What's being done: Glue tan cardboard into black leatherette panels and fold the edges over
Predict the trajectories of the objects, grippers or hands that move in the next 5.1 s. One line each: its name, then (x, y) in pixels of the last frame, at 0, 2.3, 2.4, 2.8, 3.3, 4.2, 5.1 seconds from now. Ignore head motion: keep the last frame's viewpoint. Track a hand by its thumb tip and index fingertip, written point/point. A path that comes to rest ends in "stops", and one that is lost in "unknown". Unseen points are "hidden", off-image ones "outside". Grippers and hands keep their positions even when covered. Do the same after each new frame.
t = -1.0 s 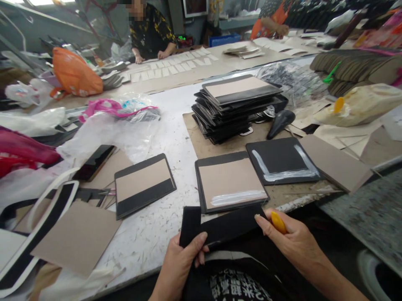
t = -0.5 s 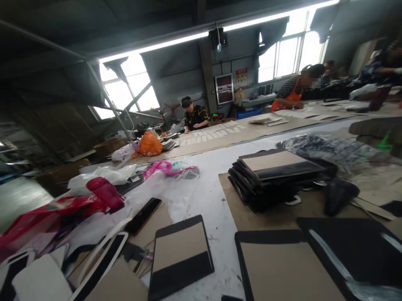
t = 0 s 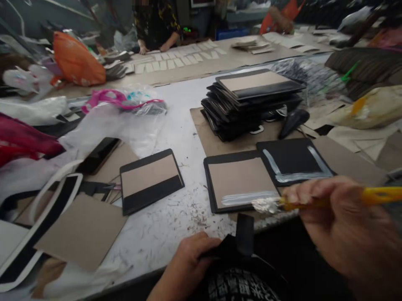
yellow-handled glue brush: (327, 199) (320, 249) (324, 241) (304, 194) (292, 187) (300, 196) (296, 195)
black leatherette strip: (223, 249) (261, 246) (265, 239) (250, 204) (248, 198) (246, 198) (244, 197)
black leatherette strip: (244, 237) hidden (217, 223) (210, 207) (209, 200) (209, 193) (209, 194)
right hand: (332, 179)/(310, 193) (299, 248)/(312, 261) (300, 236)/(312, 248) (284, 192)/(290, 201) (275, 183)/(283, 189) (271, 187)/(274, 190) (270, 185)/(274, 188)

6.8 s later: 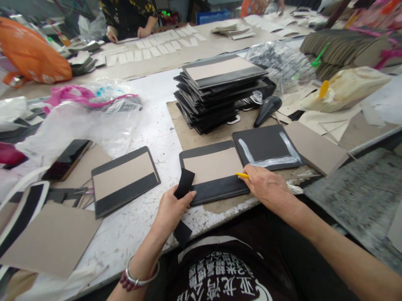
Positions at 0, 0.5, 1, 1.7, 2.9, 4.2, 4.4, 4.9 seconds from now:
yellow-handled glue brush: (268, 183) (278, 192) (233, 216) (283, 208) (271, 176) (328, 165) (322, 160) (348, 172)
black leatherette strip: (220, 189) (220, 187) (220, 187) (220, 187) (208, 197) hidden hidden hidden
black leatherette strip: (184, 189) (190, 204) (202, 217) (199, 221) (151, 210) (176, 195) (189, 194) (191, 194)
black panel with tan cardboard insert: (215, 171) (215, 171) (215, 171) (215, 171) (210, 174) (126, 170) stops
black leatherette panel with U-shaped glue: (267, 148) (267, 148) (267, 148) (267, 148) (267, 148) (267, 148) (270, 148) (281, 140)
left hand: (196, 191)/(188, 196) (183, 209)/(191, 191) (184, 221)/(203, 197) (183, 221)/(202, 198) (150, 200)/(168, 207) (171, 195)/(170, 186) (189, 194)/(182, 185) (189, 195)/(182, 185)
right hand: (245, 176)/(248, 178) (255, 186)/(244, 179) (218, 205)/(203, 193) (265, 198)/(248, 180) (238, 181)/(241, 188) (311, 160)/(318, 171) (306, 157)/(316, 168) (325, 146)/(326, 155)

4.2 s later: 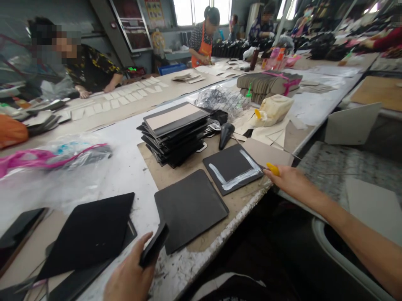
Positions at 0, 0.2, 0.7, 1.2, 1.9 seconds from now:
yellow-handled glue brush: (275, 171) (270, 169) (284, 176) (313, 198) (247, 222)
black leatherette strip: (154, 246) (169, 239) (171, 238) (151, 244) (149, 244)
black leatherette panel with U-shaped glue: (232, 168) (232, 168) (234, 162) (225, 181) (190, 210)
left hand: (148, 247)/(147, 236) (168, 239)/(161, 229) (169, 239)/(161, 230) (152, 241)/(158, 232) (155, 236)/(161, 228)
right hand: (263, 170)/(271, 178) (260, 168)/(270, 176) (264, 160)/(268, 166) (272, 172)/(275, 173) (223, 209)/(230, 214)

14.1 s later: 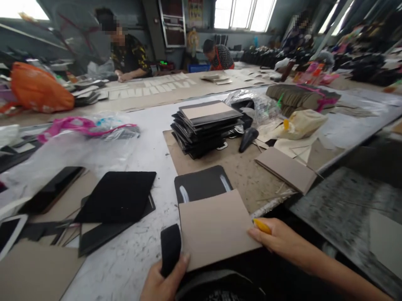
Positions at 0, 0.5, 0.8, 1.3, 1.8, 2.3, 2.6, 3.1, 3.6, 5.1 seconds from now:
yellow-handled glue brush: (267, 230) (252, 199) (268, 218) (267, 200) (239, 183) (241, 190) (240, 191) (242, 193) (241, 192) (255, 198)
black leatherette strip: hidden (165, 219) (140, 229) (137, 242) (158, 201) (175, 195) (173, 197) (175, 198) stops
tan cardboard sheet: (215, 227) (208, 197) (204, 170) (192, 216) (204, 195) (210, 198) stops
right hand: (247, 227)/(258, 239) (236, 198)/(251, 208) (232, 212)/(244, 233) (227, 195)/(230, 188) (224, 183)/(233, 190) (227, 190)/(234, 196) stops

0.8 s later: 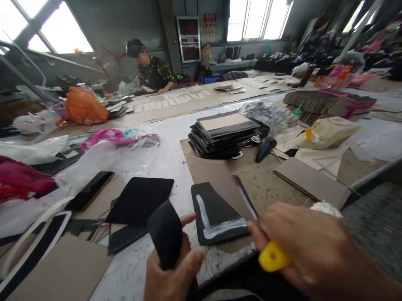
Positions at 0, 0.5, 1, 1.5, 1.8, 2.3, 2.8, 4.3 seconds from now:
yellow-handled glue brush: (295, 239) (292, 219) (257, 196) (259, 204) (258, 205) (260, 207) (259, 206) (276, 214)
black leatherette strip: (166, 236) (161, 248) (178, 209) (192, 204) (190, 206) (191, 207) stops
tan cardboard sheet: (225, 184) (212, 228) (221, 207) (227, 210) stops
left hand: (202, 238)/(191, 220) (187, 236)/(184, 226) (197, 207)/(185, 221) (201, 210)/(194, 219) (201, 211)/(194, 221) stops
right hand: (256, 229)/(269, 252) (248, 209)/(249, 202) (242, 195)/(251, 204) (244, 202)/(252, 210) (244, 203)/(252, 211) (246, 204)/(253, 210) (245, 204)/(252, 210) (246, 202)/(250, 208)

